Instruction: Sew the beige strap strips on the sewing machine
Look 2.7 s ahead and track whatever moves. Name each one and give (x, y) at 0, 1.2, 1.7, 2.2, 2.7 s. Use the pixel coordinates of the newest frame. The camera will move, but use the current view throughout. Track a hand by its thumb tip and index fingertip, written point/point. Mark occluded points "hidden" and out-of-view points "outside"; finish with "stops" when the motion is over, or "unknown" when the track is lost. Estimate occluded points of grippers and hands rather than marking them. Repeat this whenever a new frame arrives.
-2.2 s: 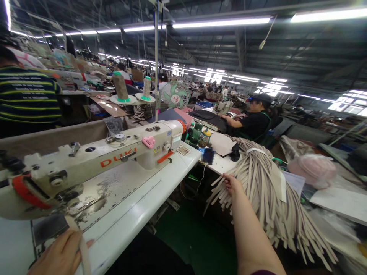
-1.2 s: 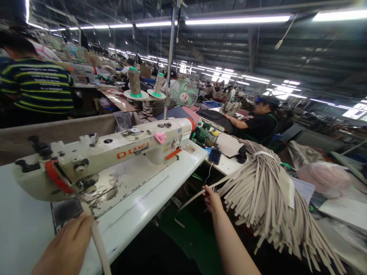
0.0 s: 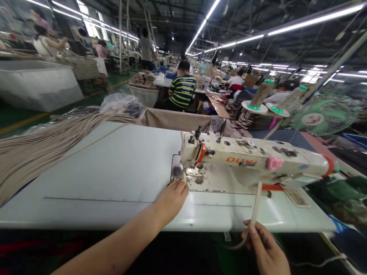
beige strap strip: (185, 182) (182, 144) hidden hidden hidden
beige strap strip: (253, 218) (193, 205) (187, 190) (187, 187) (187, 185)
small metal thread snips: hidden hidden (192, 207) (192, 205) (194, 200)
left hand: (184, 191)/(188, 188) (180, 168)/(184, 161) unknown
right hand: (249, 226)/(244, 223) (195, 215)/(195, 197) (188, 203)/(185, 191) (188, 201)/(185, 189) (186, 194)/(185, 194)

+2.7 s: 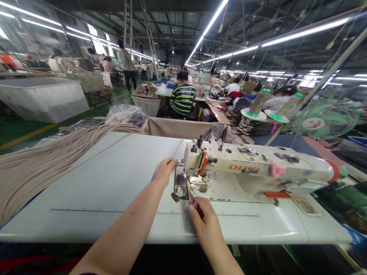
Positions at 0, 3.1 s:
beige strap strip: (190, 194) (188, 181)
left hand: (177, 159)/(177, 162) outside
right hand: (190, 204)/(189, 204) (191, 208)/(189, 194)

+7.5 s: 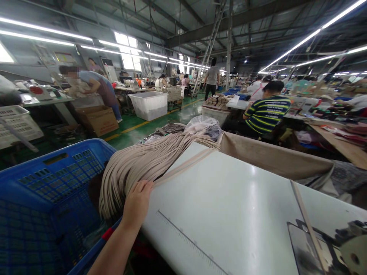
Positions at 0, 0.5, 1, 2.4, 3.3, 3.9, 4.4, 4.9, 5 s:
beige strap strip: hidden hidden (324, 266) (318, 247) (300, 225) (290, 212) (284, 213) (294, 234) (293, 233)
left hand: (151, 188)/(154, 183) (150, 187)/(150, 182) (177, 204)/(174, 193) outside unknown

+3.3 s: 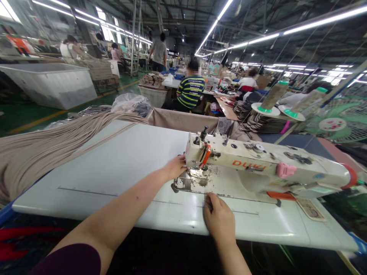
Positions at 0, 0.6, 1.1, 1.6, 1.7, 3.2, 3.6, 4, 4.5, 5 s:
beige strap strip: (181, 151) (178, 147) (174, 148) (176, 157) (175, 156) (185, 199) (185, 199) (184, 199) (183, 199) (180, 200)
small metal thread snips: (209, 204) (209, 203) (209, 203) (208, 205) (207, 205) outside outside outside outside outside
right hand: (211, 204)/(207, 197) (210, 204)/(207, 196) (211, 204)/(207, 197) (210, 208)/(206, 200) (210, 209)/(206, 201) outside outside outside outside outside

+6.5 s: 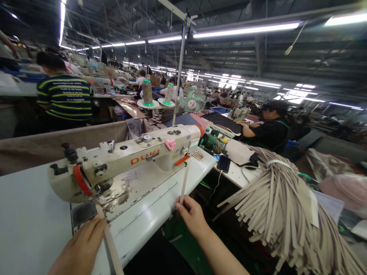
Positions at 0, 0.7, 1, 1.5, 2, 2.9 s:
beige strap strip: (110, 241) (104, 222) (101, 212) (101, 211) (99, 207) (90, 202)
beige strap strip: (182, 195) (149, 218) (141, 219) (133, 223) (120, 229) (99, 237)
left hand: (88, 242)/(105, 222) (89, 240)/(105, 221) (94, 237)/(107, 219) (93, 235)/(106, 218) (96, 226)/(105, 213) (91, 220)/(101, 210)
right hand: (177, 204)/(176, 205) (157, 231)/(161, 237) (154, 233)/(156, 240) (150, 237)/(153, 243) (148, 235)/(148, 242) (142, 234)/(141, 230)

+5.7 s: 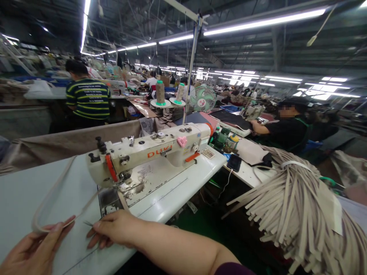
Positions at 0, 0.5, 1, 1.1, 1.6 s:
beige strap strip: hidden hidden hidden (25, 217) (8, 220)
small metal thread snips: (90, 225) (80, 234) (89, 228) (90, 225) (79, 232)
right hand: (94, 226)/(89, 238) (85, 228)/(76, 248) (86, 223)/(86, 239) (84, 221)/(86, 237) (75, 226)/(77, 241)

